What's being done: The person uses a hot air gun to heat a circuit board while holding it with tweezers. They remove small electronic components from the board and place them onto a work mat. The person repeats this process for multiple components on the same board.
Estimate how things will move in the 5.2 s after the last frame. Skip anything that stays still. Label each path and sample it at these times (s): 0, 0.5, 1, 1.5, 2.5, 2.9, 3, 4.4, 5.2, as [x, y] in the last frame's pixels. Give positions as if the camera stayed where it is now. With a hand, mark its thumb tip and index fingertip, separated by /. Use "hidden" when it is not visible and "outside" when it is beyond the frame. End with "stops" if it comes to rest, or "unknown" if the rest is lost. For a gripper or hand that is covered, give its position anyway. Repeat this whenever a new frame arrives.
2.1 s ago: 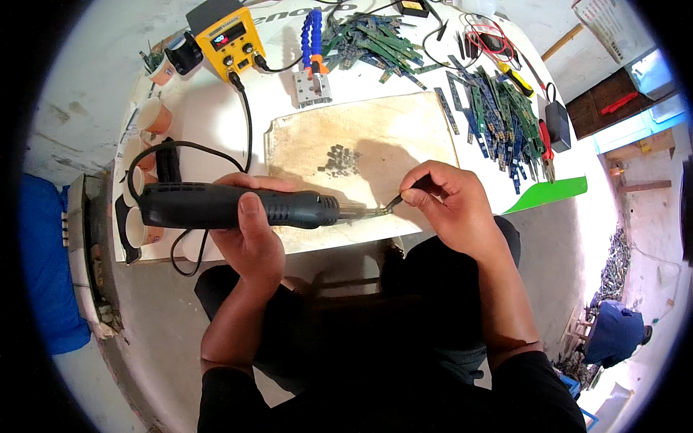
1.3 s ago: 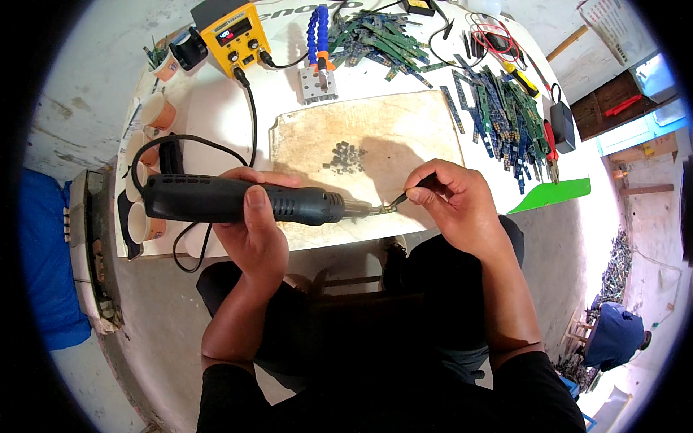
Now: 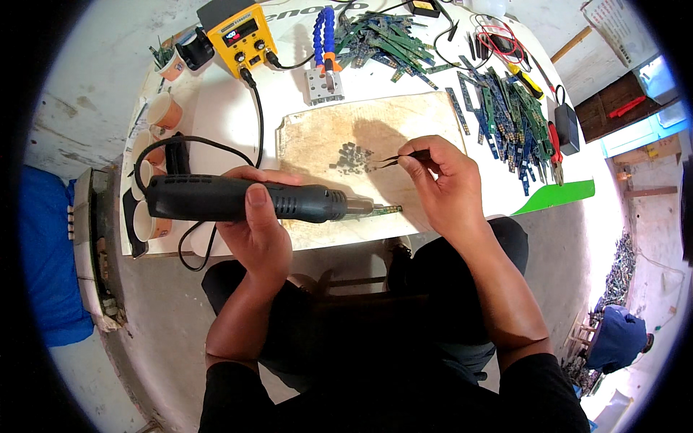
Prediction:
black hot air gun: [254, 200] [265, 198] stops
black curved tweezers: [403, 158] [428, 189] stops
left hand: [252, 187]/[259, 173] [267, 184]/[272, 171] [277, 185]/[281, 171] [277, 186]/[281, 172] [282, 186]/[283, 170] [282, 187]/[283, 171] [284, 188]/[282, 170] [278, 186]/[278, 170] [277, 186]/[278, 171]
right hand: [407, 161]/[408, 154] [430, 187]/[432, 185] stops

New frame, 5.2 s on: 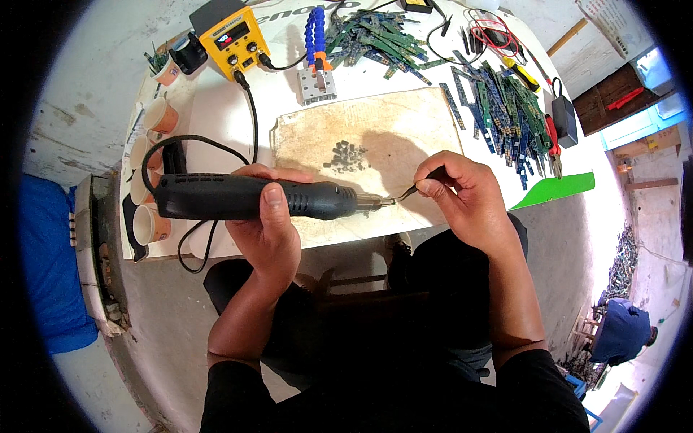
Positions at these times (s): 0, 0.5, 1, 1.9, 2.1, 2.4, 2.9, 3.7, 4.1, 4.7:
black hot air gun: [263, 199] [241, 194] [222, 200] [196, 244] [206, 260] [223, 258] [222, 249] [195, 268] [199, 260] [204, 221]
black curved tweezers: [420, 185] [412, 160] [403, 187] [410, 179] [447, 63] [509, 35] [558, 115] hidden hidden hidden
narrow green circuit board strip: [361, 209] [361, 209] [355, 213] [365, 202] [424, 66] hidden hidden hidden hidden hidden
narrow green circuit board strip with gold contacts: hidden hidden hidden hidden hidden hidden hidden [387, 193] [371, 194] [367, 199]
left hand: [269, 186]/[270, 172] [233, 179]/[242, 169] [210, 188]/[222, 176] [172, 233]/[193, 217] [182, 250]/[203, 235] [201, 248]/[219, 234] [201, 240]/[218, 226] [171, 263]/[183, 245] [176, 251]/[189, 235] [187, 203]/[197, 192]
right hand: [422, 183]/[422, 179] [413, 162]/[415, 156] [406, 192]/[404, 186] [412, 176]/[411, 169] [438, 69]/[436, 63] [507, 38]/[508, 35] [547, 115]/[548, 122] [433, 198]/[435, 195] [424, 208]/[410, 192] [420, 208]/[405, 192]

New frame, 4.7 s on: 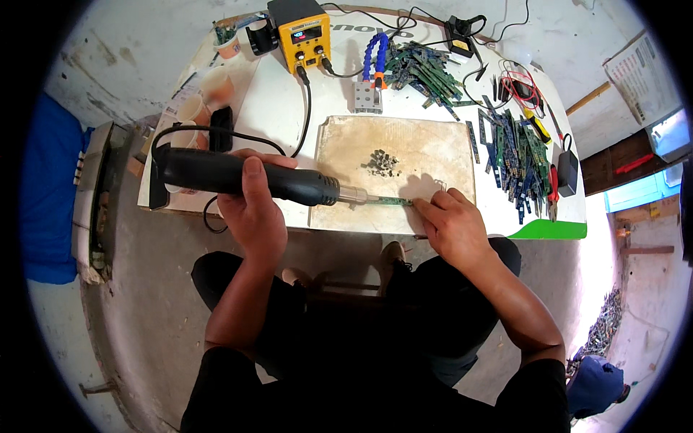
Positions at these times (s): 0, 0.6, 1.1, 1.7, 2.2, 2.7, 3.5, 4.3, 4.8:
black hot air gun: [258, 179] [260, 173] [268, 160] [271, 161] [270, 160] [270, 160] [269, 162] stops
black curved tweezers: hidden [431, 146] [409, 172] [406, 181] [404, 181] [411, 184] [418, 185] [418, 197] [428, 179]
left hand: [250, 159]/[258, 153] [267, 153]/[266, 147] [278, 139]/[276, 138] [283, 141]/[282, 138] [283, 139]/[283, 137] [285, 139]/[287, 139] [284, 142]/[286, 141] [277, 142]/[280, 141] [278, 144]/[280, 141]
right hand: [431, 219]/[421, 203] [429, 150]/[422, 138] [413, 177]/[411, 168] [406, 185]/[404, 178] [405, 188]/[404, 180] [413, 187]/[413, 181] [419, 190]/[419, 185] [417, 201]/[416, 195] [428, 182]/[430, 176]

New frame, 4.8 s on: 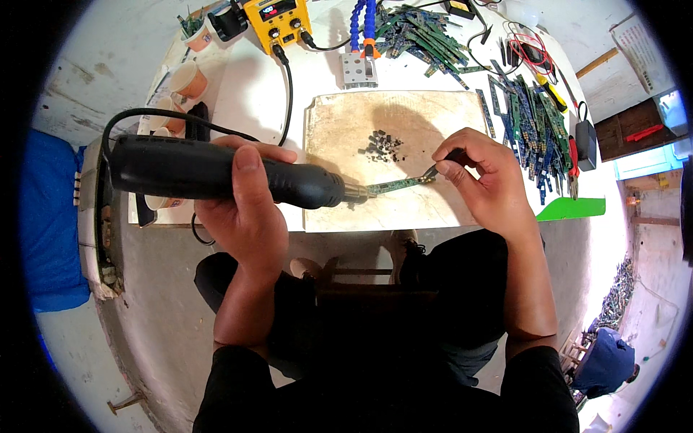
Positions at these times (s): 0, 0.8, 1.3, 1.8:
black hot air gun: [236, 176] [234, 178] [230, 179] [258, 177]
left hand: [244, 147]/[250, 141] [229, 146]/[240, 146] [225, 149]/[239, 146] [273, 152]/[274, 145]

